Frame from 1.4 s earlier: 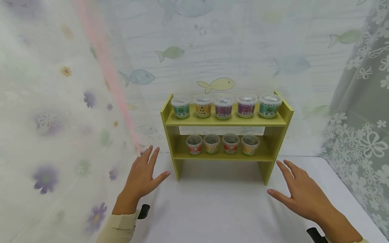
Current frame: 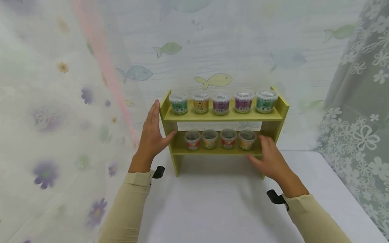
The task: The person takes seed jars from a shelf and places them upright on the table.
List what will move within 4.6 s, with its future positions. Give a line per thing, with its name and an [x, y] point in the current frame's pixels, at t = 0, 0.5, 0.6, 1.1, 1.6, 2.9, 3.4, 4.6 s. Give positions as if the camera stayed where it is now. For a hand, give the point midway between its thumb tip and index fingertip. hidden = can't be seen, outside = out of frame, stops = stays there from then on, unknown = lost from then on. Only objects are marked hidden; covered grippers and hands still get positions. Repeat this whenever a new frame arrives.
yellow-label seed jar: [247, 140] [247, 140] [247, 140] [247, 139] [246, 139] [242, 155] [229, 166] [249, 141]
left hand: [166, 118] [169, 112] stops
right hand: [251, 145] [249, 139] [247, 140] [246, 139] [244, 133] [239, 153] [224, 164] [245, 138]

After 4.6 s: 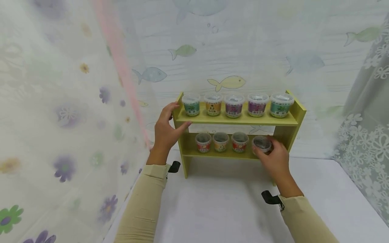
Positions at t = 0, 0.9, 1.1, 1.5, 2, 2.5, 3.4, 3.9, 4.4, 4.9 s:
green-label seed jar: [281, 105] [281, 105] [281, 105] [281, 105] [282, 106] [284, 108] [265, 130] [240, 153] [218, 176] [202, 191]
right hand: [257, 142] [261, 135] [265, 129] [277, 105] [279, 96] [281, 98] [259, 123] [234, 150] [211, 174] [195, 191]

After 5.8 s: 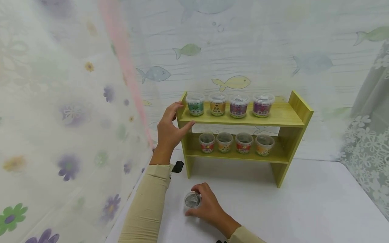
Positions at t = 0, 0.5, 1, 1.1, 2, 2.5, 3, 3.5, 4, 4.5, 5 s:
right hand: [187, 201] [186, 203] [185, 199] [186, 199] [191, 191] [202, 178] [221, 163] [250, 133] [268, 108] [268, 103] [264, 97]

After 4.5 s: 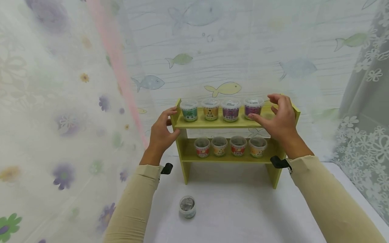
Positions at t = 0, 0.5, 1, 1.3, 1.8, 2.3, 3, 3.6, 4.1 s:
right hand: [258, 106] [254, 100] [253, 101] [252, 102] [252, 103] [252, 103] [253, 106] [253, 107] [251, 111]

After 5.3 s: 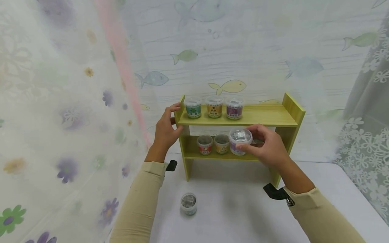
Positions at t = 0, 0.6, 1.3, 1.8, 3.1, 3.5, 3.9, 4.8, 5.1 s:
purple-label seed jar: [240, 141] [225, 166] [216, 185] [211, 197] [207, 203] stops
right hand: [238, 138] [223, 167] [214, 186] [208, 196] [204, 203] [204, 203] [204, 201] [207, 174] [212, 160]

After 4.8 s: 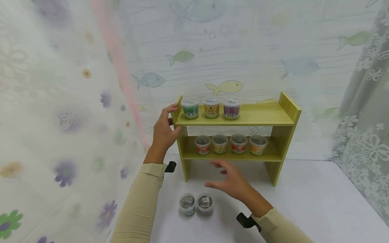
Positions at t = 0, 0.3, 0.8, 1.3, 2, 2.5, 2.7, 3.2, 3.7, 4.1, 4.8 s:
right hand: [205, 173] [210, 159] [215, 142] [224, 120] [229, 98] [229, 102] [229, 101] [229, 100] [228, 101] [228, 101] [227, 104]

